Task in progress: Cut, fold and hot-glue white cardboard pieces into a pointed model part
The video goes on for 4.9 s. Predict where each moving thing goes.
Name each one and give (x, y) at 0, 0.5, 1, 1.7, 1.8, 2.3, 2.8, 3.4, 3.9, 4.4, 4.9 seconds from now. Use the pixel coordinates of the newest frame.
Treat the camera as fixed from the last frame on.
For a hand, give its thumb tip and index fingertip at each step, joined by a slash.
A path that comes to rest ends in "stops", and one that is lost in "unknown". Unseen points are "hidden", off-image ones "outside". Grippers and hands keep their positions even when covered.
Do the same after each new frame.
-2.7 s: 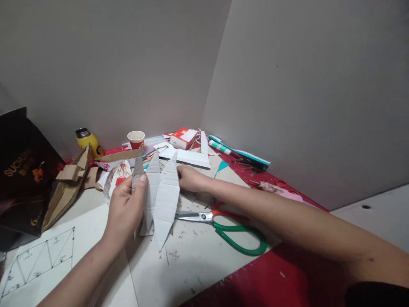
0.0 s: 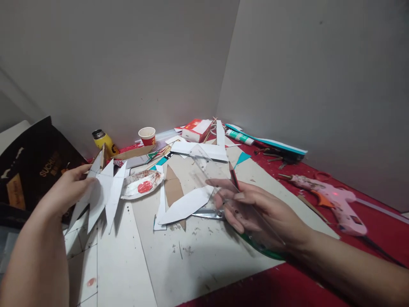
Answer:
three-pointed white cardboard cutout: (101, 191) (137, 251) (155, 261) stops
stained white boat-shaped shell: (142, 184) (142, 184) (142, 183) (186, 192) (204, 199) (207, 221) (156, 174) (159, 181) (157, 182) (156, 178) (154, 175)
small red octagonal piece: (144, 187) (144, 187) (144, 187) (187, 188) (205, 195) (212, 214) (159, 168) (159, 178) (161, 185) (187, 179) (187, 179)
red and black pencil: (236, 186) (244, 180) (242, 185) (251, 176) (257, 173) (250, 175) (226, 168) (161, 185) (169, 176) (191, 152) (167, 185)
clear plastic ruler: (230, 196) (240, 197) (230, 186) (259, 178) (268, 183) (261, 179) (205, 167) hidden hidden hidden hidden
left hand: (100, 179)/(100, 168) (148, 221)/(153, 217) (125, 178)/(121, 176) (154, 192)/(154, 194) (169, 199)/(169, 202) (197, 212)/(200, 209) (154, 180)/(155, 172) (154, 184)/(160, 173) (150, 180)/(156, 176) unknown
right hand: (230, 194)/(210, 183) (236, 196)/(216, 179) (228, 199)/(212, 183) (237, 186)/(233, 183) (239, 185)/(238, 180) (231, 188)/(233, 186) (216, 176)/(215, 166) (165, 188)/(161, 175) (163, 183)/(168, 182) (186, 163)/(183, 164) (162, 194)/(163, 194)

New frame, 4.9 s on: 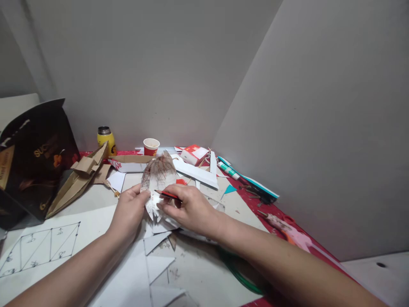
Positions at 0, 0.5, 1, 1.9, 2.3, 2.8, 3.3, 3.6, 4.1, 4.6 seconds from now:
stained white boat-shaped shell: (158, 183) (167, 195) (166, 206) (167, 210) (165, 215) (164, 210) (164, 213) (163, 211) (159, 193) (167, 200)
red and black pencil: (170, 196) (174, 183) (172, 185) (173, 185) (172, 189) (174, 189) (171, 187) (169, 187) (186, 176) (203, 177)
left hand: (154, 193)/(160, 187) (162, 196)/(162, 197) (162, 197)/(163, 194) (161, 197)/(166, 198) (159, 197)/(165, 195) (159, 194)/(164, 194) (160, 198)/(164, 204) (156, 197)/(161, 199) (158, 185)/(157, 186) (168, 199)/(164, 193)
right hand: (163, 204)/(163, 205) (161, 195)/(163, 186) (163, 196)/(169, 200) (168, 192)/(168, 202) (167, 196)/(171, 204) (167, 196)/(169, 204) (165, 196)/(170, 202) (164, 195)/(168, 201) (171, 183)/(177, 195) (185, 185)/(188, 189)

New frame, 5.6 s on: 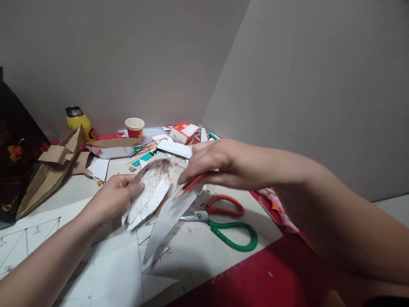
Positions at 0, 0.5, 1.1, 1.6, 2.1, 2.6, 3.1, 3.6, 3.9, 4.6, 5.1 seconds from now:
leaf-shaped white cardboard piece: (169, 215) (154, 213) (156, 215) (152, 206) (160, 194) (161, 199) (161, 198) (158, 192) (157, 186) (157, 185) (156, 188)
stained white boat-shaped shell: (150, 191) (136, 219) (139, 221) (144, 183) (149, 166) (149, 178) (146, 182) (146, 176) (148, 173) (148, 172) (145, 175)
red and black pencil: (193, 182) (152, 187) (155, 190) (164, 187) (188, 166) (186, 161) (183, 161) (178, 161) (179, 158) stops
left hand: (151, 185)/(154, 188) (153, 192)/(153, 196) (162, 204)/(167, 198) (160, 190)/(161, 185) (162, 187)/(163, 175) (164, 192)/(166, 176) (168, 198)/(165, 179) (162, 195)/(160, 182) (164, 195)/(160, 181) (165, 194)/(157, 195) (162, 192)/(158, 195)
right hand: (198, 179)/(181, 191) (166, 182)/(165, 188) (165, 181)/(162, 187) (159, 172)/(151, 172) (166, 178)/(164, 172) (162, 175)/(162, 170) (162, 177)/(160, 171) (161, 171)/(161, 169) (164, 167)/(164, 166) (165, 167)/(160, 164) (162, 170)/(161, 166)

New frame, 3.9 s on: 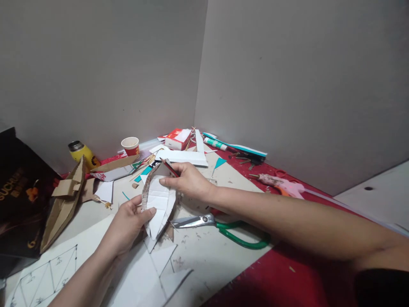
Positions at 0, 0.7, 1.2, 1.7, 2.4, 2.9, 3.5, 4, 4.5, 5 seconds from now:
leaf-shaped white cardboard piece: (158, 200) (159, 198) (157, 203) (158, 243) (158, 242) (158, 243) (135, 209) stops
stained white boat-shaped shell: (146, 189) (145, 189) (144, 193) (173, 245) (174, 241) (174, 243) (123, 220) (123, 219) (131, 225) (126, 221)
red and black pencil: (172, 170) (171, 171) (172, 169) (163, 189) (176, 177) (175, 176) (177, 201) (172, 206) (170, 206) (170, 210)
left hand: (163, 208)/(160, 194) (164, 207)/(159, 209) (161, 205)/(159, 209) (154, 198)/(154, 208) (156, 201)/(159, 197) (157, 200)/(158, 194) (118, 182)/(118, 176) (112, 182)/(113, 176) (120, 190)/(117, 178) (117, 184)/(118, 177)
right hand: (160, 181)/(160, 180) (160, 181)/(155, 180) (158, 185)/(158, 181) (152, 215)/(151, 209) (154, 194)/(154, 193) (155, 192)/(154, 192) (153, 214)/(160, 223) (150, 226)/(152, 231) (152, 222)/(158, 228) (154, 228)/(161, 229)

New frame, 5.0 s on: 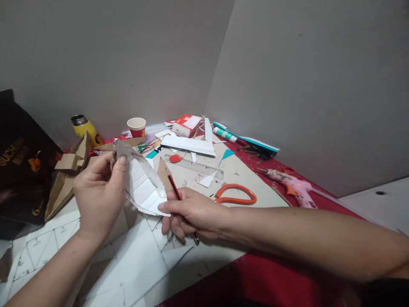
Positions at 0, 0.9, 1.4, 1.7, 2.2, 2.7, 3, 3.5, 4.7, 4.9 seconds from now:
leaf-shaped white cardboard piece: (142, 185) (156, 197) (168, 199) (171, 193) (171, 196) (170, 197) (169, 199) (170, 199) (131, 177) (141, 189)
stained white boat-shaped shell: (132, 199) (145, 208) (150, 206) (152, 201) (156, 205) (156, 207) (152, 202) (157, 214) (146, 154) (146, 154)
red and black pencil: (177, 193) (183, 177) (182, 173) (185, 169) (187, 169) (187, 170) (184, 172) (183, 172) (163, 141) (176, 148)
left hand: (125, 160)/(126, 154) (140, 163)/(139, 168) (155, 177)/(154, 165) (156, 190)/(158, 170) (159, 192)/(162, 169) (165, 189)/(162, 173) (156, 171)/(160, 181) (144, 174)/(146, 165) (125, 158)/(117, 153) (139, 164)/(131, 159)
right hand: (159, 208)/(167, 209) (162, 188)/(160, 181) (164, 183)/(160, 184) (170, 179)/(169, 181) (168, 180)/(165, 182) (166, 180)/(164, 184) (166, 185)/(165, 185) (165, 190)/(162, 180) (157, 148)/(158, 144) (176, 153)/(173, 148)

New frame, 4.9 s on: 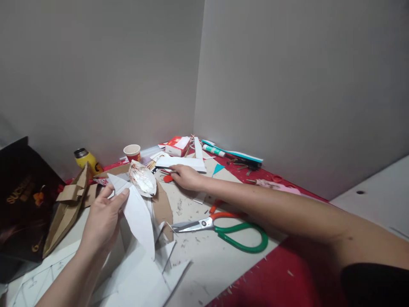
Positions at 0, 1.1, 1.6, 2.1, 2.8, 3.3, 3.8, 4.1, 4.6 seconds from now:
leaf-shaped white cardboard piece: (137, 213) (156, 226) (164, 232) (171, 235) (173, 239) (174, 240) (174, 235) (174, 239) (172, 242)
red and black pencil: (170, 170) (179, 177) stops
green and orange scissors: (212, 223) (231, 222) (197, 219) stops
left hand: (134, 189)/(127, 185) (147, 196)/(146, 195) (150, 202)/(151, 206) (151, 209)/(149, 214) (154, 213)/(152, 218) (156, 213)/(152, 218) (163, 212)/(154, 218) (156, 217)/(152, 221) (155, 215)/(156, 222)
right hand: (170, 175)/(168, 170) (236, 238)/(237, 233) (201, 244)/(206, 230) (201, 246)/(203, 223) (207, 236)/(212, 225) (205, 238)/(209, 221) (205, 242)/(207, 224) (207, 244)/(209, 228) (209, 235)/(213, 228)

